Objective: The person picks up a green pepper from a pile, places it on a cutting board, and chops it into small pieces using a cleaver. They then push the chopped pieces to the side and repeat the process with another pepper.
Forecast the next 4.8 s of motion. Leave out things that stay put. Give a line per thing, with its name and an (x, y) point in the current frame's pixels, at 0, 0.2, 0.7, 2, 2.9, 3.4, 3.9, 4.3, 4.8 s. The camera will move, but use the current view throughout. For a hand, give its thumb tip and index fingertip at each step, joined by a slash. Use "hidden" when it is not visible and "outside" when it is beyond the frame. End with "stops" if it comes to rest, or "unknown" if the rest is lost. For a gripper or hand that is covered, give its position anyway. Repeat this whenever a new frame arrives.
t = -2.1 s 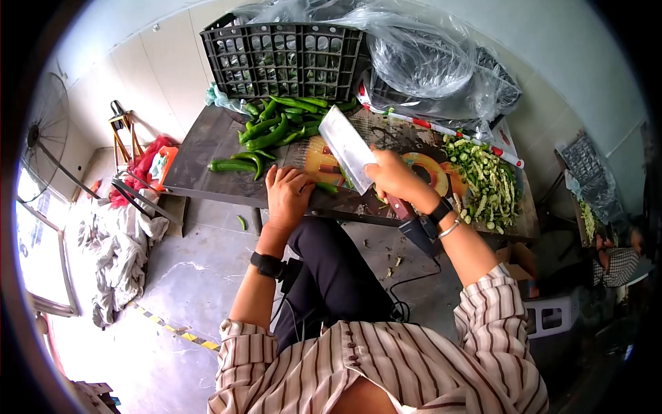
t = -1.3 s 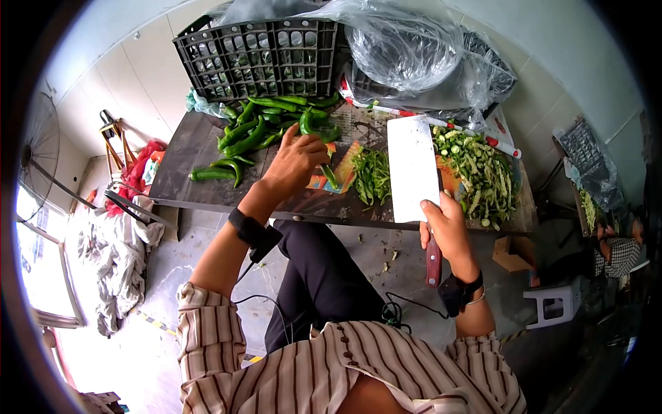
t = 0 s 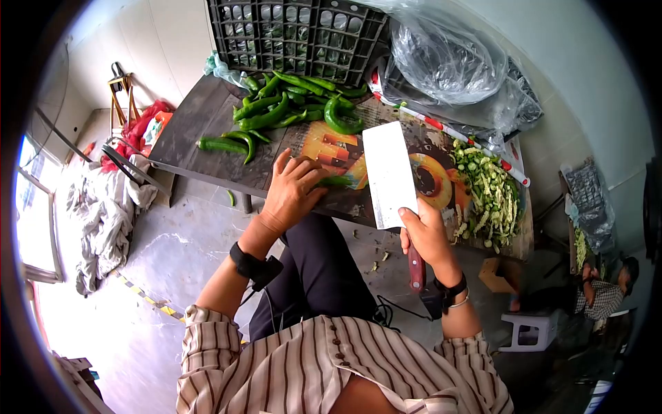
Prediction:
cleaver with red-brown handle: (392, 182) (375, 176) (353, 167) (320, 157) (308, 149) (318, 158) (308, 139) (315, 154) (310, 155)
cut green pepper piece: (333, 181) (336, 180) (335, 179) (336, 180) (332, 181) (331, 185) (330, 179) (324, 179) (317, 179)
left hand: (322, 189)/(328, 171) (321, 184)/(324, 173) (320, 181)/(323, 176) (324, 184)/(324, 179) (323, 182)/(323, 180) (323, 184)/(322, 180) (323, 184)/(323, 179) (319, 185)/(319, 176) (306, 181)/(306, 175)
right hand: (400, 207)/(398, 212) (389, 202)/(393, 212) (376, 186)/(386, 187) (349, 171)/(357, 170) (332, 161)/(343, 162) (344, 169)/(356, 169) (331, 154)/(342, 155) (339, 171)/(351, 171) (335, 170)/(347, 171)

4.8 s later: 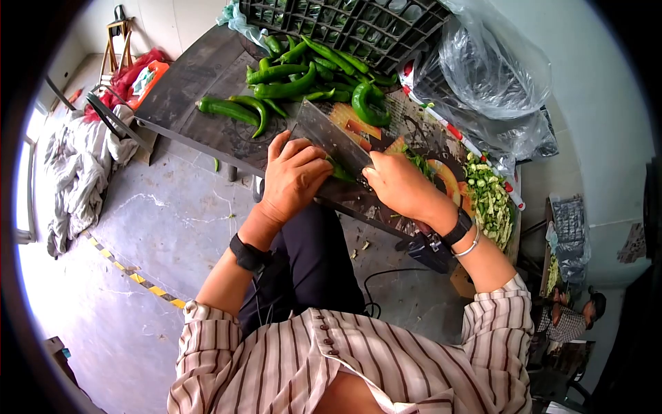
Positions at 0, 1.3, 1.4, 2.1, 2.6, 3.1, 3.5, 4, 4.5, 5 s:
cleaver with red-brown handle: (338, 144) (345, 140) (344, 148) (343, 136) (325, 127) (335, 142) (320, 130) (335, 140) (340, 129) (338, 147)
cut green pepper piece: (339, 172) (352, 178) (350, 178) (347, 175) (346, 175) (344, 179) (344, 179) (339, 177) (333, 175) (340, 178)
right hand: (364, 168)/(375, 170) (368, 163)/(375, 166) (367, 170)/(376, 174) (363, 160)/(374, 165) (346, 151)/(356, 155) (358, 163)/(371, 166) (341, 152)/(353, 156) (350, 164)/(367, 164) (362, 163)/(370, 165) (357, 172)/(367, 176)

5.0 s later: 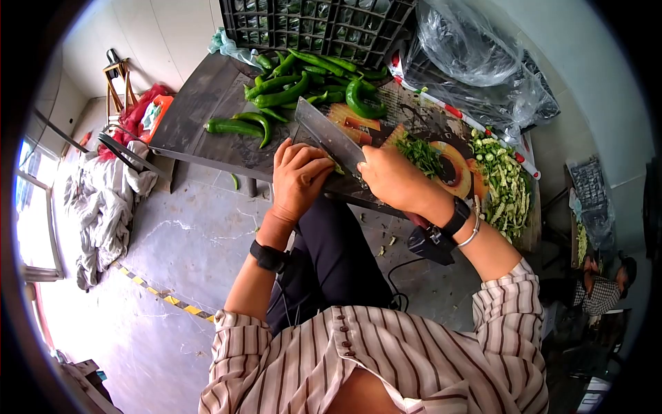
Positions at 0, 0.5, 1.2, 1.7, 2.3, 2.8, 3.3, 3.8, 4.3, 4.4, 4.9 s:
cleaver with red-brown handle: (336, 143) (316, 130) (320, 137) (329, 118) (309, 144) (341, 119) (362, 146) (353, 151) (332, 129) (339, 125) (368, 154)
left hand: (329, 165)/(330, 158) (328, 166)/(328, 161) (327, 167)/(328, 163) (319, 168)/(321, 157) (318, 166)/(317, 162) (319, 164)/(319, 160) (305, 169)/(309, 156) (334, 164)/(336, 152) (334, 164)/(333, 157) (333, 163)/(332, 156) (300, 158)/(302, 146)
right hand: (357, 162)/(368, 165) (328, 151)/(344, 144) (339, 153)/(354, 154) (345, 140)/(357, 143) (341, 161)/(350, 159) (358, 139)/(356, 141) (376, 170)/(376, 175) (371, 171)/(381, 178) (348, 152)/(358, 159) (355, 149)/(362, 157) (378, 171)/(374, 175)

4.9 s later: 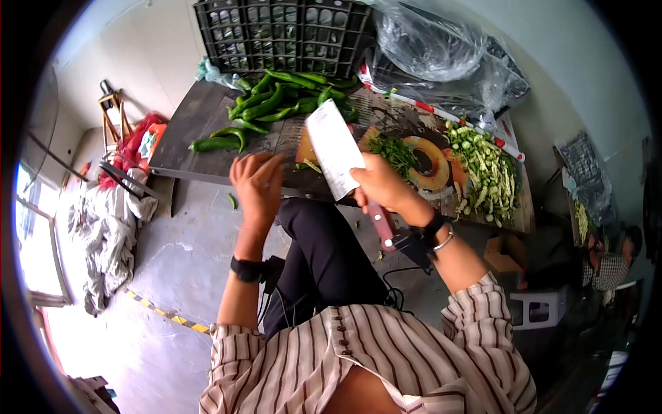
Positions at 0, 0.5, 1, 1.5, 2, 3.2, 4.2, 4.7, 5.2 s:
cleaver with red-brown handle: (338, 154) (354, 164) (443, 172) (432, 189) (440, 195) (444, 202) (440, 199) (380, 161) (357, 158)
long straight green pepper: hidden hidden hidden hidden hidden (282, 70) (326, 130) (322, 161) (319, 161)
left hand: (278, 165)/(279, 153) (263, 173)/(263, 165) (290, 150)/(290, 139) (292, 150)/(289, 141) (289, 120)/(291, 104) (290, 87)/(297, 73) (314, 142)/(318, 126) (323, 168)/(322, 158) (325, 167)/(318, 164)
right hand: (349, 168)/(347, 172) (364, 177)/(359, 179) (449, 187)/(448, 191) (436, 206)/(436, 209) (442, 212)/(443, 217) (448, 222)/(444, 217) (444, 219)/(440, 218) (397, 185)/(398, 185) (380, 176)/(365, 134)

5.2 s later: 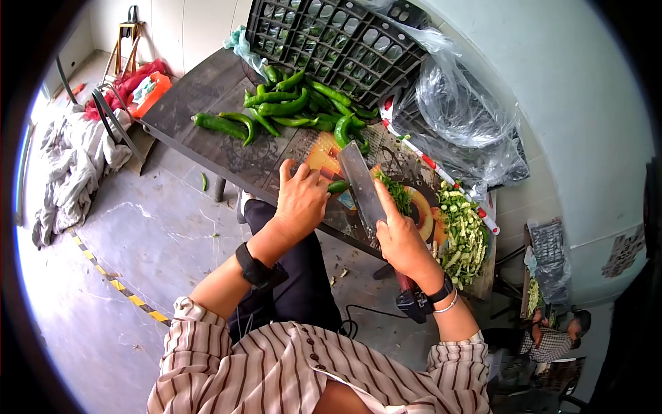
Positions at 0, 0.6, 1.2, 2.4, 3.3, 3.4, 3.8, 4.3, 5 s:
cleaver with red-brown handle: (365, 197) (360, 189) (361, 176) (476, 287) (456, 201) (421, 182) (352, 156) (340, 163) (346, 160)
long straight green pepper: (328, 187) (328, 187) (329, 187) (329, 171) (319, 189) (319, 190) (311, 182) (310, 179) (308, 174)
left hand: (326, 192)/(321, 187) (324, 192)/(324, 184) (324, 191)/(326, 182) (437, 216)/(456, 193) (313, 190)/(323, 180) (314, 190)/(321, 181) (314, 188)/(320, 179) (311, 187)/(318, 177) (316, 191)/(319, 178)
right hand: (380, 222)/(381, 178) (381, 216)/(378, 172) (374, 201)/(378, 161) (470, 304)/(487, 295) (430, 232)/(432, 232) (407, 218)/(406, 221) (359, 188)/(361, 194) (351, 190)/(355, 194) (348, 193)/(350, 199)

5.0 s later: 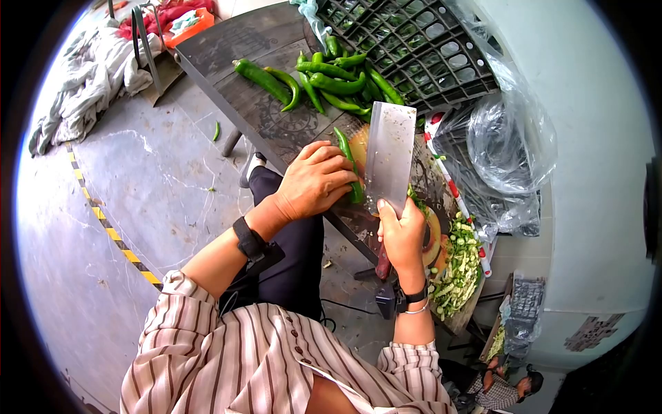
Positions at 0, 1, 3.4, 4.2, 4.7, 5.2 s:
cleaver with red-brown handle: (389, 166) (376, 162) (372, 156) stops
right hand: (380, 200)/(380, 206) (376, 198)/(378, 198) (374, 191)/(377, 191) stops

